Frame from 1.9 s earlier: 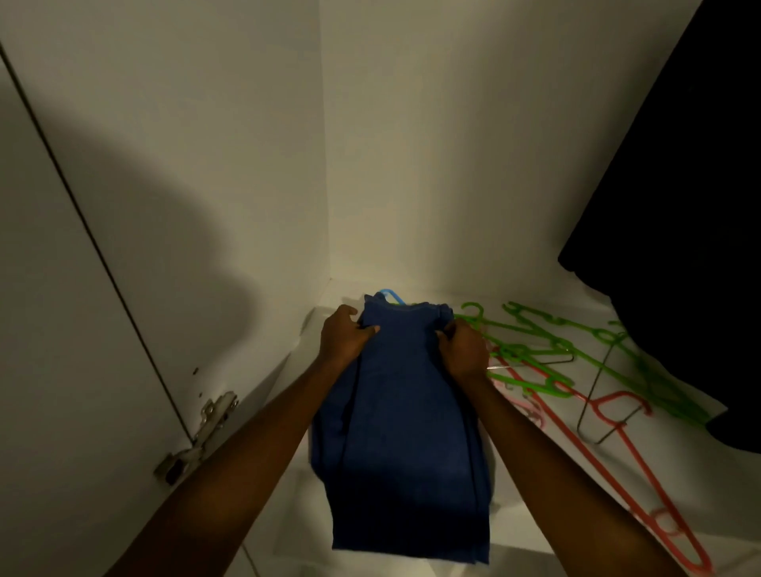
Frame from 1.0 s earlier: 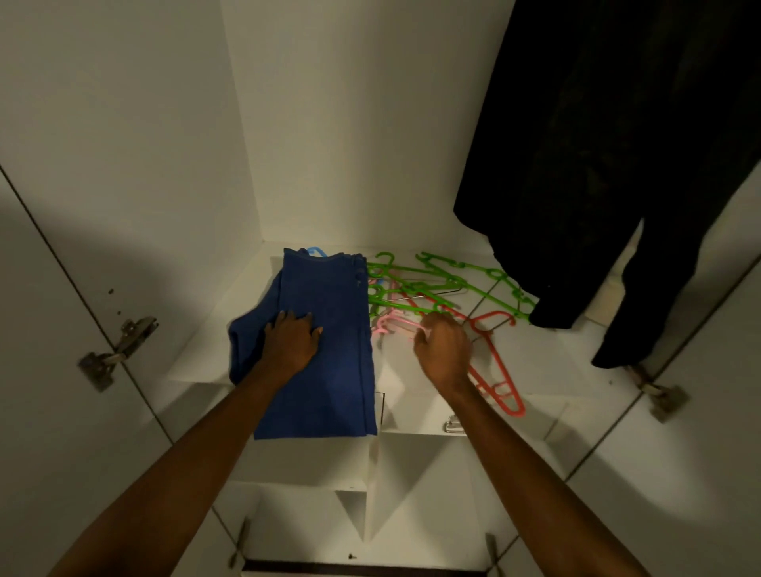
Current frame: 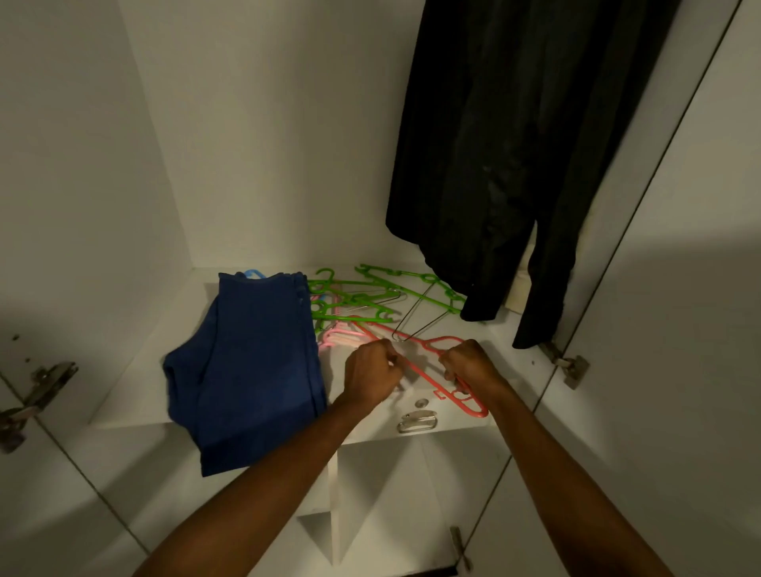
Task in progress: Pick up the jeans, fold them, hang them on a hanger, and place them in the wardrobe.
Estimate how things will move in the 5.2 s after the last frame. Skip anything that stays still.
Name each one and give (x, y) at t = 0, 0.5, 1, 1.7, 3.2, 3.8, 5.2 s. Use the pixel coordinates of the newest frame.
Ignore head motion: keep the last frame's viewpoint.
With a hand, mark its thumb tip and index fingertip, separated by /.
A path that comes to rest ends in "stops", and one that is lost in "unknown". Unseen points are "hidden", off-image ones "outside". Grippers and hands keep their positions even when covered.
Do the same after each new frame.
blue jeans: (250, 363) (250, 363) (250, 363) (250, 363) (248, 365) (231, 379) (229, 354)
red plastic hanger: (426, 363) (431, 364) (452, 377) (312, 380) (281, 453) (258, 405) (240, 294)
left hand: (395, 361)/(393, 360) (395, 349)/(380, 329) (375, 329)/(352, 323) (203, 380)/(213, 372) (260, 454)/(258, 447) (248, 450)/(219, 440) (228, 408)/(201, 389)
right hand: (447, 365)/(442, 368) (450, 359)/(457, 373) (494, 400)/(472, 385) (349, 381)/(340, 373) (290, 450)/(296, 459) (279, 402)/(273, 399) (260, 285)/(252, 274)

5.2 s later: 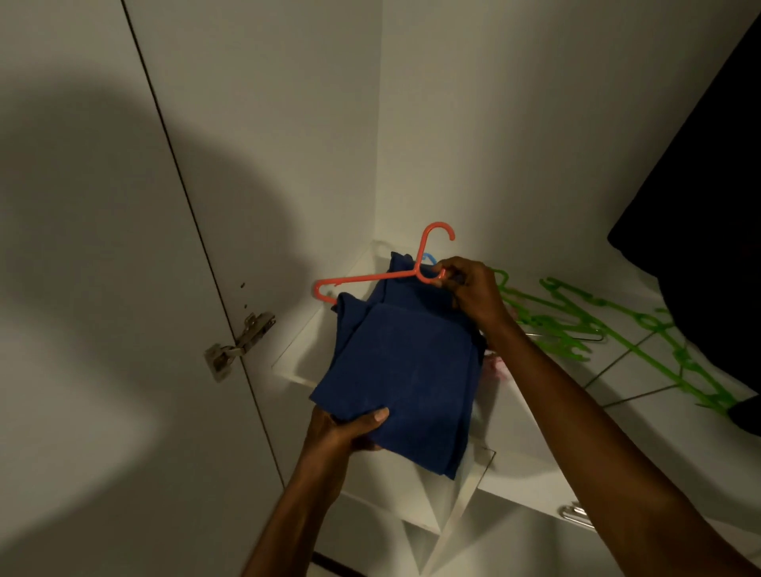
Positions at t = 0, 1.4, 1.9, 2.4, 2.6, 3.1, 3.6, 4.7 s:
blue jeans: (404, 363) (405, 366) (407, 362) (420, 291) (425, 250) (452, 253) (450, 254) (488, 180)
red plastic hanger: (413, 283) (405, 291) (404, 257) (413, 177) (424, 140) (458, 137) (461, 127) outside
left hand: (389, 420)/(363, 381) (385, 341)/(373, 315) (385, 319)/(375, 303) (401, 283)/(386, 268) (408, 253)/(391, 234) (423, 241)/(411, 217) (421, 234)/(410, 220) (469, 154)/(442, 131)
right hand: (439, 282)/(435, 268) (447, 301)/(446, 308) (452, 267)/(451, 275) (469, 185)/(471, 193) (484, 152)/(486, 165) (511, 150)/(513, 163) (512, 144)/(515, 152) outside/(589, 5)

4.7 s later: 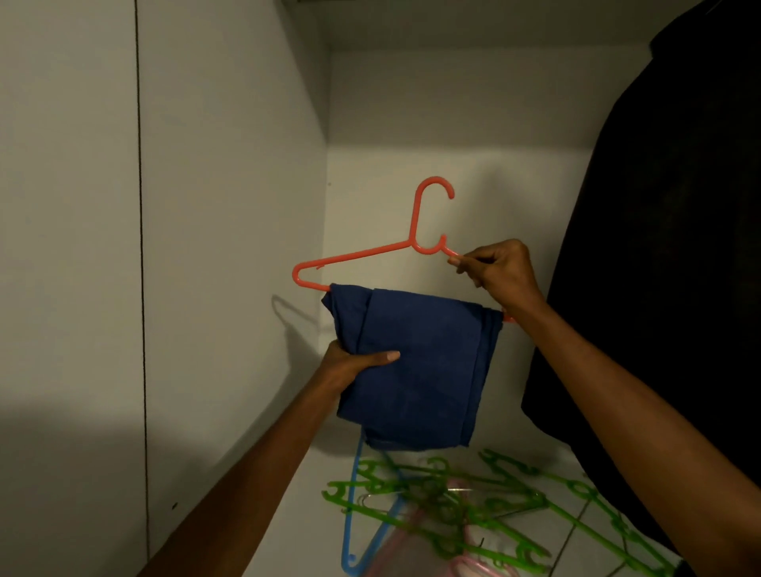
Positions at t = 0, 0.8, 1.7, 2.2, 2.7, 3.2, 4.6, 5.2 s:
blue jeans: (416, 366) (436, 333) (340, 172) (323, 149) (300, 169) (308, 171) stops
red plastic hanger: (407, 256) (433, 192) outside (325, 4) (312, 34) (313, 25) hidden hidden
left hand: (397, 354)/(375, 335) (343, 186)/(352, 218) outside outside outside (265, 46)/outside outside unknown
right hand: (453, 257)/(458, 267) (462, 202)/(463, 226) (382, 95)/(381, 94) (370, 94)/(365, 94) (340, 113)/(338, 117) (355, 122)/(363, 132) outside/(303, 558) unknown

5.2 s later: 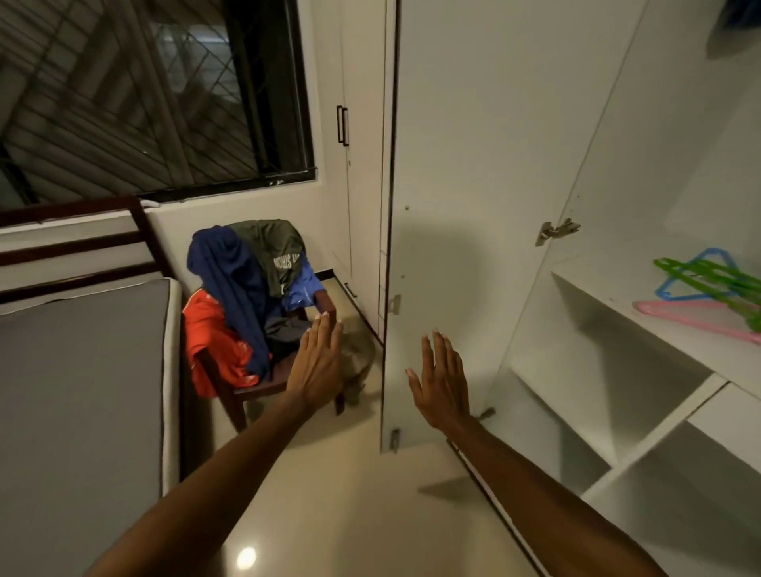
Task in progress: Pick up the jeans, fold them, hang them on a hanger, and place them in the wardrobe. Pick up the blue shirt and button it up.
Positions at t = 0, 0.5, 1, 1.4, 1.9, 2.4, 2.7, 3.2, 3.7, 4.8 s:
dark blue button-up shirt: (234, 285) (234, 285) (234, 285) (234, 285) (234, 285) (234, 285) (234, 285) (224, 277) (217, 271) (189, 263)
left hand: (346, 369)/(337, 323) (228, 412)/(222, 370) (214, 382)/(202, 348) (210, 340)/(191, 320) (190, 316)/(176, 308) (192, 286)/(182, 282) (196, 254)/(190, 262) (191, 224)/(198, 240) (184, 236)/(186, 234) (143, 208)/(134, 206)
right hand: (409, 368)/(427, 338) (301, 383)/(318, 351) (267, 341)/(283, 319) (256, 321)/(271, 305) (227, 283)/(240, 276) (217, 252)/(227, 250) (215, 242)/(222, 239) (205, 242)/(201, 240) (191, 248)/(192, 251) (208, 203)/(209, 207)

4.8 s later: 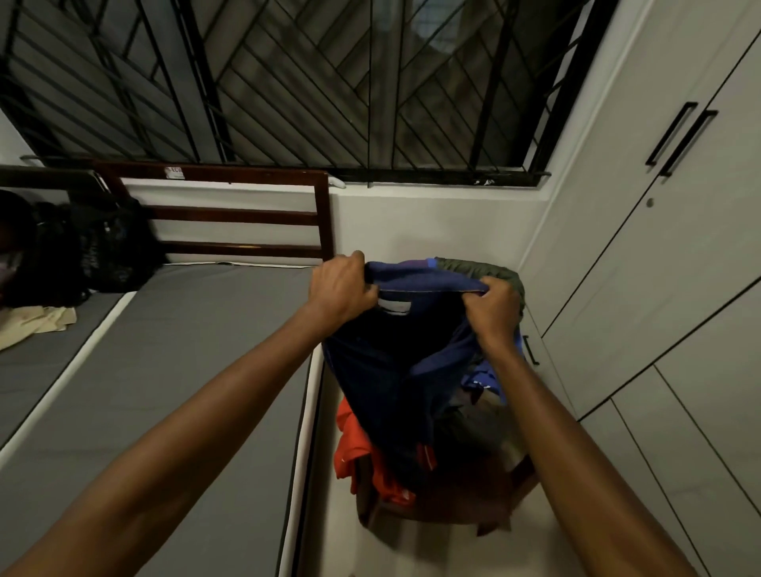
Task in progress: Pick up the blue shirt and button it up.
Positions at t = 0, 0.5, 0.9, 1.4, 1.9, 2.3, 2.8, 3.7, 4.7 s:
dark blue button-up shirt: (398, 357) (419, 399) (423, 476) (302, 568) (205, 555) (174, 521) (203, 512) (180, 555) (195, 558)
left hand: (372, 280)/(357, 270) (349, 330)/(343, 329) (333, 424)/(336, 416) (171, 511)/outside (123, 565)/(115, 567) (67, 507)/(35, 498) (108, 520)/(80, 545) outside outside
right hand: (472, 289)/(475, 301) (498, 317)/(496, 336) (494, 414)/(486, 405) (341, 475)/(355, 477) (221, 477)/(222, 480) (146, 419)/(153, 411) (186, 443)/(190, 443) (203, 539)/(198, 539) (206, 566)/(202, 566)

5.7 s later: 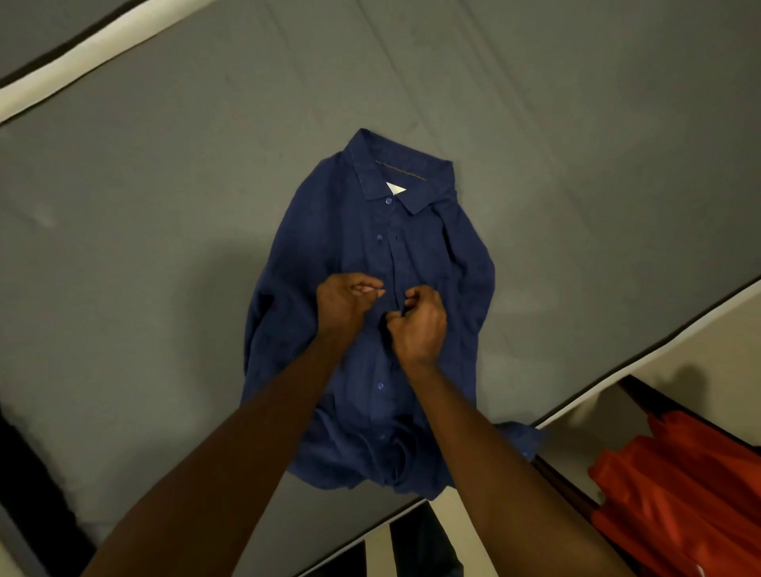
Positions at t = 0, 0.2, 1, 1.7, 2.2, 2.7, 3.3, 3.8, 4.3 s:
dark blue button-up shirt: (375, 324) (377, 323) (374, 322) (374, 323) (373, 324) (375, 322) (378, 326) (379, 323) (385, 337)
left hand: (379, 291)/(377, 287) (382, 292)/(380, 288) (379, 289)/(380, 285) (386, 290)/(383, 284) (379, 288)/(374, 284) (381, 288)/(374, 280) (384, 157)/(343, 146) (355, 153)/(339, 151) (339, 191)/(334, 189)
right hand: (393, 315)/(407, 300) (404, 307)/(408, 297) (390, 296)/(391, 297) (395, 297)/(392, 293) (385, 293)/(387, 295) (398, 293)/(393, 290) (431, 195)/(452, 195) (454, 209)/(457, 214) (496, 261)/(494, 255)

